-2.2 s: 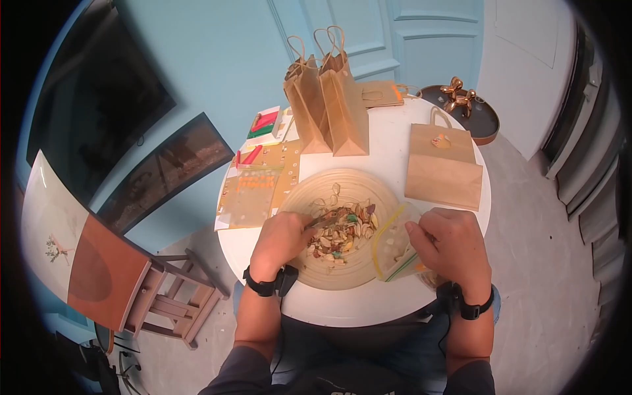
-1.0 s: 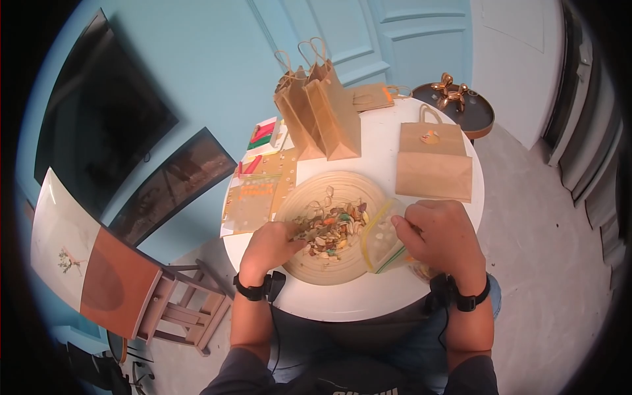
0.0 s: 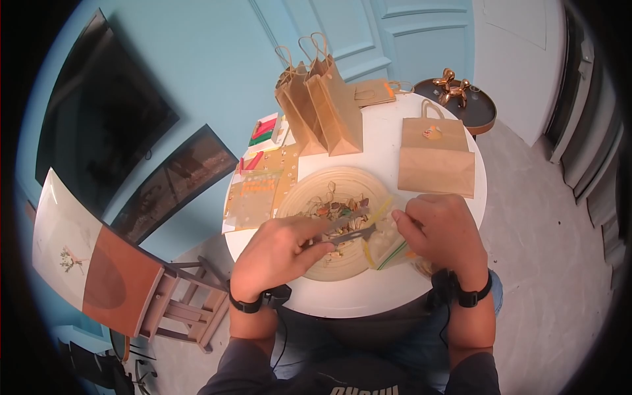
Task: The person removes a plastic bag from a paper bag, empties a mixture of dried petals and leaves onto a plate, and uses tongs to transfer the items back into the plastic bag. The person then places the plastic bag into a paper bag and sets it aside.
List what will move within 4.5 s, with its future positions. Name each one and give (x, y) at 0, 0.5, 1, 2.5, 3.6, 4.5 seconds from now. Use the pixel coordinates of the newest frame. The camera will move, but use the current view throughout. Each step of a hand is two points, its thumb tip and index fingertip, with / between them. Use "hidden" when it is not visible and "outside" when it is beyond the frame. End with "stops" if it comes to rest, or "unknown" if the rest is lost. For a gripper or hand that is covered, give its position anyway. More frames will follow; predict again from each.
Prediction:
metal tongs: (341, 229) (297, 234) (298, 226) (300, 213) (329, 214) (307, 228)
zip bag with dried petals: (394, 240) (394, 241) (392, 241) (394, 244) (392, 242) (412, 239)
left hand: (326, 246)/(323, 225) (292, 248)/(286, 243) (289, 241)/(286, 235) (293, 228)/(286, 221) (316, 235)/(312, 219) (370, 278)/(359, 229)
right hand: (398, 215)/(417, 226) (400, 218)/(418, 228) (398, 217)/(417, 229) (402, 222)/(419, 232) (398, 221)/(415, 229) (426, 209)/(440, 225)

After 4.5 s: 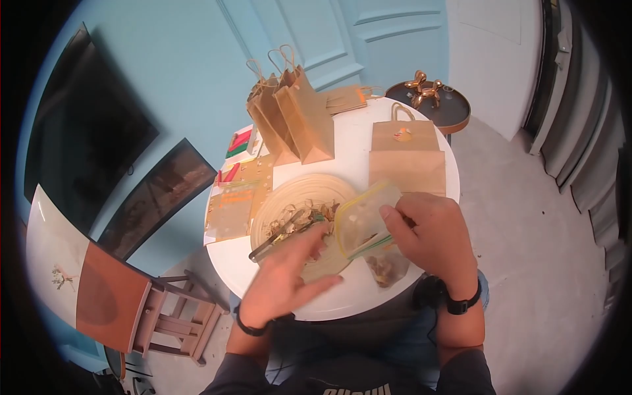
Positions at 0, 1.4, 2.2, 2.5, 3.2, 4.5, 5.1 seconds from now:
zip bag with dried petals: (376, 239) (350, 268) (354, 267) stops
left hand: (339, 279)/(325, 233) (341, 259)/(323, 222) (345, 258)/(329, 222) (345, 258)/(329, 223) (343, 258)/(328, 223) (346, 259)/(331, 224) (350, 257)/(334, 222)
right hand: (387, 209)/(405, 224) (372, 237)/(372, 228) (369, 237)/(369, 234) (373, 237)/(375, 232) (375, 237)/(376, 234) (371, 240)/(370, 237) (373, 242)/(373, 238)

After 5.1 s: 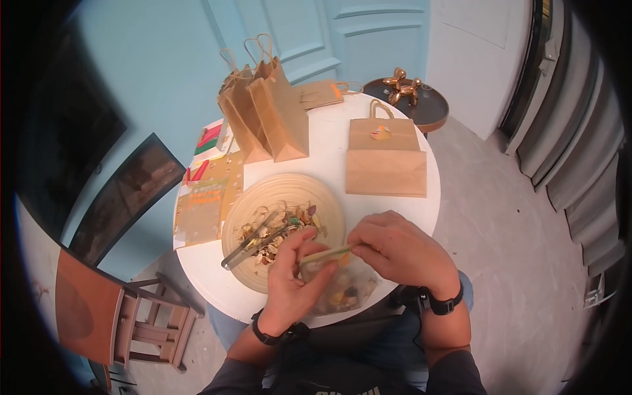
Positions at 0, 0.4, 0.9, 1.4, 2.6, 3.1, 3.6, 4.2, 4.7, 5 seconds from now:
zip bag with dried petals: (340, 279) (337, 282) (337, 282) (338, 282) (338, 281) (342, 284) (373, 282) (473, 255) (498, 253) (490, 243)
brown paper bag with sticker: (385, 157) (385, 157) (385, 157) (385, 157) (385, 157) (385, 157) (385, 157) (397, 158) (393, 159) (394, 166)
left hand: (331, 266)/(313, 230) (327, 266)/(312, 235) (326, 266)/(310, 233) (328, 266)/(311, 232) (327, 265)/(309, 232) (328, 267)/(310, 232) (359, 261)/(345, 221) (415, 145)/(398, 138) (422, 151)/(406, 143) (426, 167)/(408, 168)
right hand: (357, 251)/(357, 247) (352, 253)/(352, 250) (350, 254)/(349, 251) (352, 254)/(352, 252) (346, 252)/(346, 248) (363, 253)/(366, 247) (390, 259)/(392, 256) (491, 240)/(483, 222) (503, 218)/(495, 214) (497, 210)/(489, 207)

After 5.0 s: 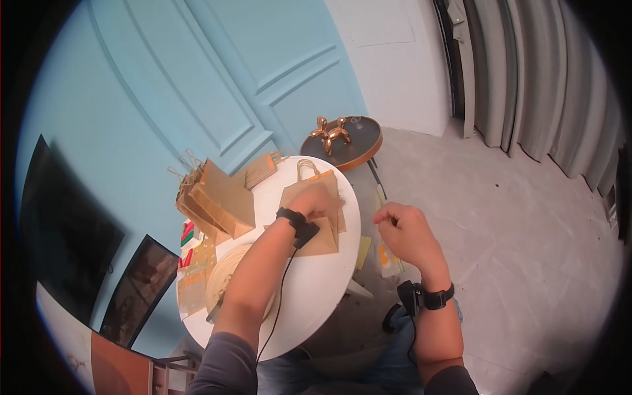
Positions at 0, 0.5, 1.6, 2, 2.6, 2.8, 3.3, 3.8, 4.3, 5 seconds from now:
zip bag with dried petals: (389, 255) (377, 257) (301, 335) (310, 348) (329, 356) (335, 354) (326, 363) (340, 357) (304, 366) (199, 351)
brown paper bag with sticker: (314, 214) (297, 222) (260, 297) (258, 303) (267, 311) (268, 314) (286, 318) (279, 308) (258, 316) (257, 286)
left hand: (339, 204)/(324, 211) (303, 215)/(294, 219) (256, 356)/(221, 320) (238, 347)/(216, 322) (229, 348)/(209, 338) (215, 329)/(205, 312) (248, 316)/(233, 295) (227, 316)/(225, 298) (220, 321)/(215, 292) (249, 316)/(233, 281)
right hand: (383, 223)/(378, 222) (368, 225)/(365, 225) (264, 291)/(276, 292) (278, 291)/(293, 301) (303, 307)/(308, 313) (308, 310)/(310, 314) (300, 319)/(302, 320) (326, 307)/(331, 314) (292, 350)/(320, 358) (158, 316)/(196, 345)

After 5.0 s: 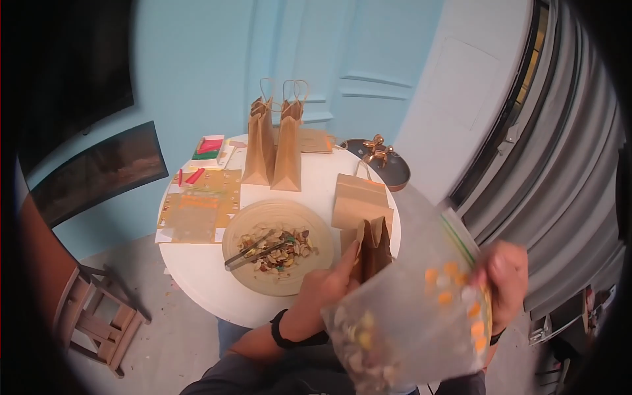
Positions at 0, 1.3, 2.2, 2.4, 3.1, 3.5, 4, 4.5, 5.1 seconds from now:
zip bag with dried petals: (410, 306) (431, 279) (392, 278) (404, 286) (399, 286) (394, 287) (381, 270) hidden hidden
brown paper bag with sticker: (365, 255) (373, 271) (376, 287) (377, 290) (386, 296) (388, 294) (385, 273) (400, 251) (333, 135)
left hand: (353, 281)/(353, 242) (354, 275)/(355, 243) (340, 272)/(340, 237) (335, 276)/(339, 236) (345, 293)/(349, 249) (344, 289)/(349, 245) (346, 272)/(339, 228) (353, 301)/(338, 235) (283, 263)/(258, 216)
right hand: (495, 252)/(475, 283) (468, 261)/(466, 254) (438, 272)/(433, 271) (453, 280)/(447, 277) (434, 295)/(429, 290) (410, 297)/(405, 282) (420, 340)/(430, 323) (421, 272)/(418, 266) (336, 129)/(344, 142)

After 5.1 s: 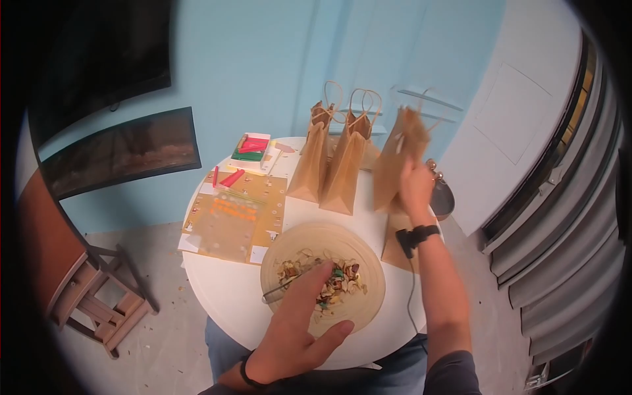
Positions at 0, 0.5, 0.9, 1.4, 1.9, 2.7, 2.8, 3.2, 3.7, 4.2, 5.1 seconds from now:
metal tongs: (286, 286) (286, 286) (286, 286) (286, 286) (286, 286) (286, 286) (286, 286) (286, 286) (286, 286) (286, 286) (342, 265)
brown paper bag with sticker: (400, 161) (379, 175) stops
empty zip bag with orange print: (226, 223) (226, 223) (226, 223) (226, 223) (233, 228) (360, 329) (360, 329) (370, 354) (370, 355) (377, 327) (416, 300)
left hand: (350, 325)/(326, 267) (341, 318)/(318, 264) (283, 286)/(270, 264) (256, 266)/(245, 265) (254, 268)/(245, 246) (342, 312)/(332, 312) (347, 314)/(333, 315) (369, 343)/(352, 345) (362, 345)/(355, 345) (339, 314)/(333, 314) (345, 279)/(334, 267)
right hand: (406, 156)/(410, 170) (379, 174)/(385, 184) (407, 245)/(407, 235) (413, 261)/(413, 255) (400, 265)/(396, 259) (412, 291)/(411, 281) (426, 306)/(426, 291) (387, 341)/(383, 336) (396, 353)/(384, 346) (420, 345)/(429, 340) (435, 302)/(442, 300)

